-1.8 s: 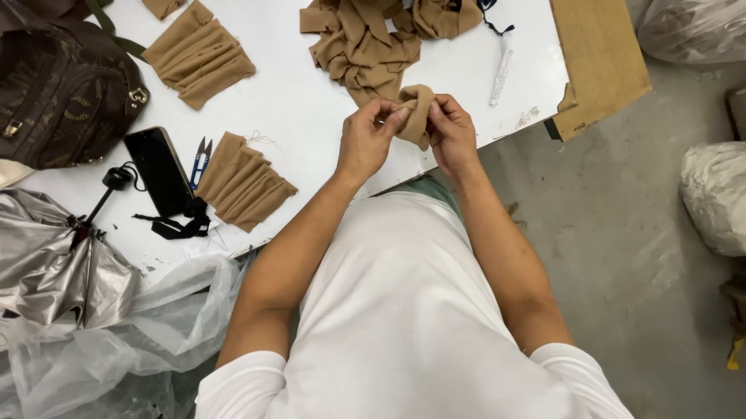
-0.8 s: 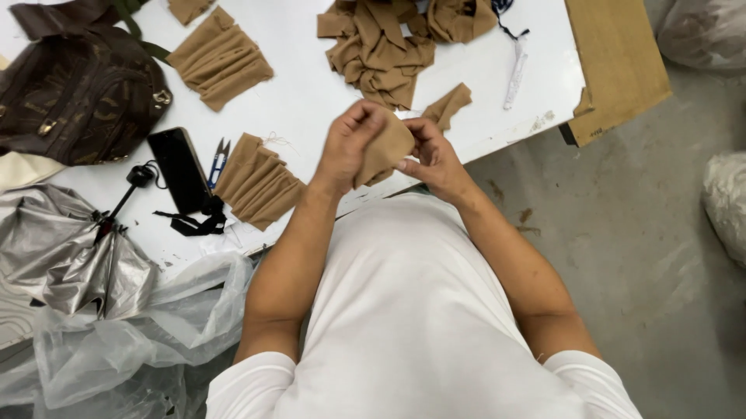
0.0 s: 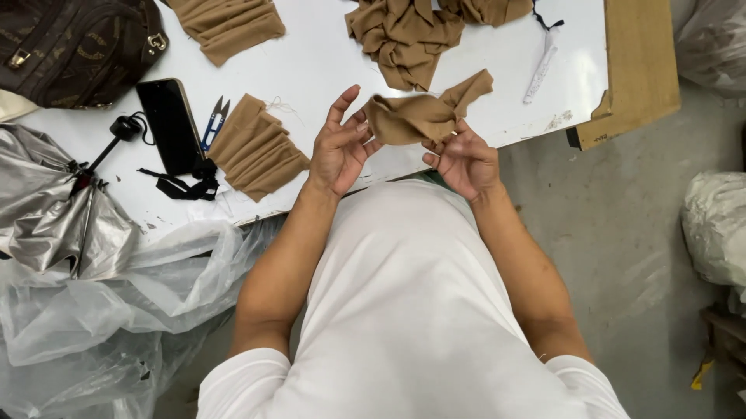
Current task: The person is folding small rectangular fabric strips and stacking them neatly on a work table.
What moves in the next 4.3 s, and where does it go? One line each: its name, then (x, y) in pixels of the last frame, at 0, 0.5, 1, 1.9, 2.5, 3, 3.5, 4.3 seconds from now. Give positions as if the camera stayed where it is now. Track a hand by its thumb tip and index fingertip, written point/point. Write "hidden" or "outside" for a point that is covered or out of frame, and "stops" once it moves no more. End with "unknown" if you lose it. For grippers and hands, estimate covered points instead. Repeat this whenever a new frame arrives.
tan fabric strip: (410, 120) (427, 131) (427, 135) (443, 128) (484, 112) (431, 134) (411, 137) (442, 129)
left hand: (366, 125)/(356, 92) (393, 142)/(383, 119) (415, 121)/(413, 122) (386, 105)/(390, 101) (430, 116)/(429, 106) (397, 107)/(390, 100) (371, 135)/(363, 134) (370, 120)/(369, 123)
right hand: (454, 150)/(448, 123) (437, 127)/(433, 128) (414, 164)/(420, 122) (467, 151)/(470, 119) (502, 104)/(505, 91) (459, 148)/(440, 127) (449, 140)/(448, 128) (499, 118)/(491, 115)

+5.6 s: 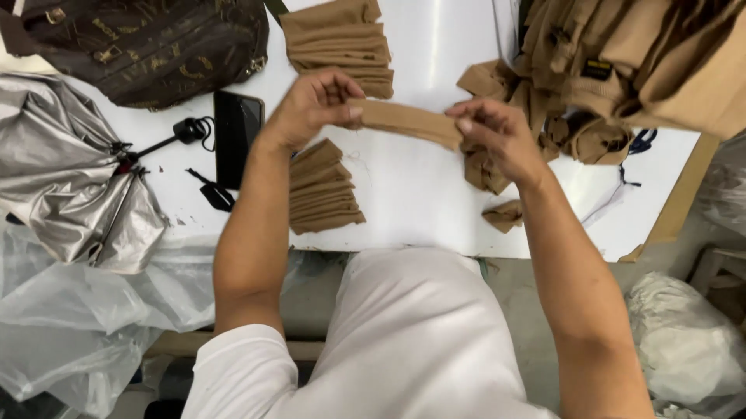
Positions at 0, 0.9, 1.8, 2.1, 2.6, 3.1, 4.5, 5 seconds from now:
tan fabric strip: (406, 121) outside outside stops
tan fabric strip: (504, 215) (504, 215) (504, 215) (504, 215) (517, 212) (504, 236) (508, 273) (480, 254)
left hand: (361, 115)/(361, 96) outside (375, 72)/(359, 31) (438, 173)/(438, 164) (502, 206)/(507, 197) (474, 214)/(479, 205) (479, 267)/(480, 256) (443, 228)/(445, 234)
right hand: (459, 124)/(450, 114) outside (526, 215)/(556, 199) (522, 230)/(556, 211) (510, 212)/(519, 219) (526, 263)/(536, 248) (570, 276)/(546, 291) (535, 263)/(525, 268)

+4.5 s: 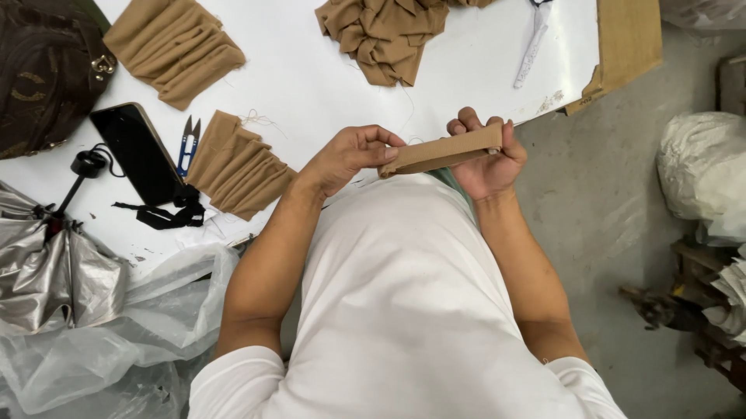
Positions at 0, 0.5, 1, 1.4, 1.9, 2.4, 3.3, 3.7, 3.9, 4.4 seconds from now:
tan fabric strip: (441, 150) (395, 141) (243, 17) outside outside outside outside hidden hidden hidden
tan fabric strip: hidden hidden hidden hidden hidden hidden (434, 158) (437, 136) (442, 147) (480, 127)
left hand: (398, 154)/(400, 145) (341, 131)/(348, 138) (197, 33)/(196, 25) outside (240, 59)/(240, 51) (374, 51)/(367, 34) (421, 122)/(412, 109) (414, 134)/(413, 119) (420, 130)/(425, 117) (427, 122)/(447, 125)
right hand: (507, 122)/(495, 152) (456, 123)/(452, 134) outside/(316, 6) outside (377, 85)/(384, 42) (405, 129)/(410, 102) (438, 138)/(425, 132) (465, 113)/(452, 118) (451, 143)/(440, 140) (497, 114)/(487, 110)

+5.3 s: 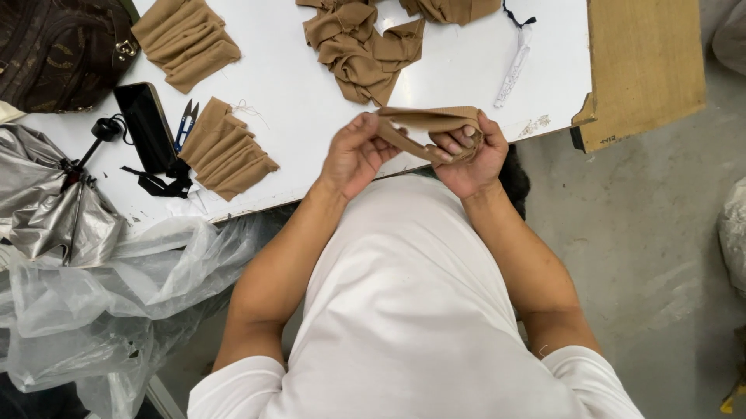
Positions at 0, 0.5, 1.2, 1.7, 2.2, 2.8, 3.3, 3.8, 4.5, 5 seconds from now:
tan fabric strip: (428, 130) (411, 148) (381, 151) (384, 149) (377, 151) (290, 169) (218, 70) stops
tan fabric strip: hidden hidden hidden hidden hidden hidden hidden hidden (438, 11) (370, 114)
left hand: (376, 116)/(379, 123) (362, 144)/(363, 122) (348, 161)/(345, 145) (352, 152)/(350, 138) (343, 155)/(332, 146) (257, 179)/(252, 175) (189, 84)/(181, 78) (183, 104)/(177, 100) (289, 140)/(295, 138) (352, 132)/(352, 119)
right hand: (480, 118)/(474, 136) (462, 133)/(462, 150) (411, 159)/(414, 146) (405, 157)/(414, 138) (410, 151)/(418, 143) (317, 155)/(321, 148) (243, 54)/(245, 49) (298, 102)/(293, 96) (432, 9)/(444, 13) (388, 132)/(387, 121)

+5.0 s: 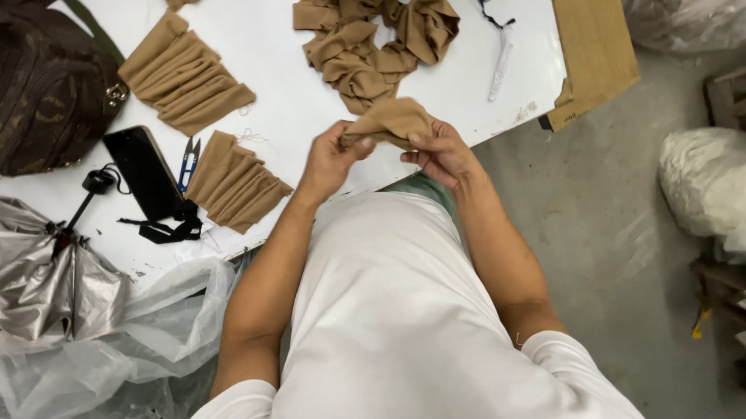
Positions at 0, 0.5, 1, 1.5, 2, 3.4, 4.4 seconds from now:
tan fabric strip: (388, 122) (388, 138) (405, 138) (392, 132) (409, 181) (465, 152) (453, 130)
left hand: (371, 143)/(367, 131) (355, 150)/(348, 141) (367, 135)/(367, 133) (387, 122)/(383, 122) (405, 136)/(407, 144) (433, 149)/(433, 147) (420, 139)/(400, 93)
right hand: (412, 136)/(406, 126) (408, 151)/(427, 124) (441, 121)/(434, 117) (437, 146)/(436, 129) (442, 146)/(425, 143) (504, 108)/(506, 136) (493, 103)/(499, 128)

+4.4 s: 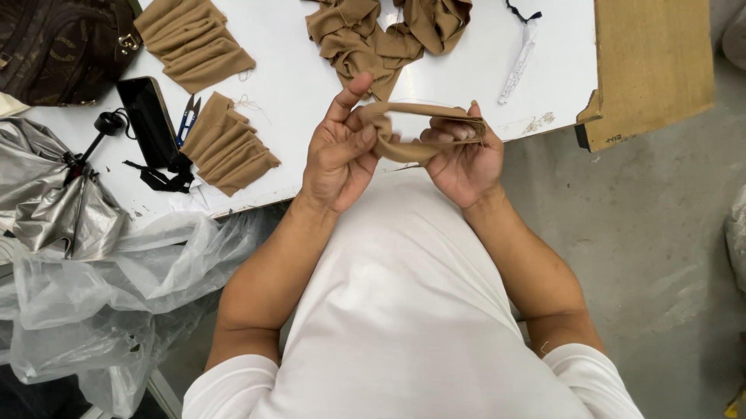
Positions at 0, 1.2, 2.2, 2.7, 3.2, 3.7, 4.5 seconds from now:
tan fabric strip: (420, 128) (426, 158) (392, 144) (395, 143) (395, 133) (385, 132) (377, 142)
left hand: (374, 131)/(367, 80) (370, 182)/(384, 116) (362, 142)/(359, 146) (348, 139)/(350, 128) (339, 134)/(343, 108) (332, 125)/(334, 78) (341, 132)/(343, 120)
right hand: (475, 106)/(474, 134) (481, 131)/(482, 142) (423, 137)/(428, 142) (441, 129)/(439, 137) (448, 140)/(431, 128) (433, 155)/(430, 136) (417, 141)/(430, 144)

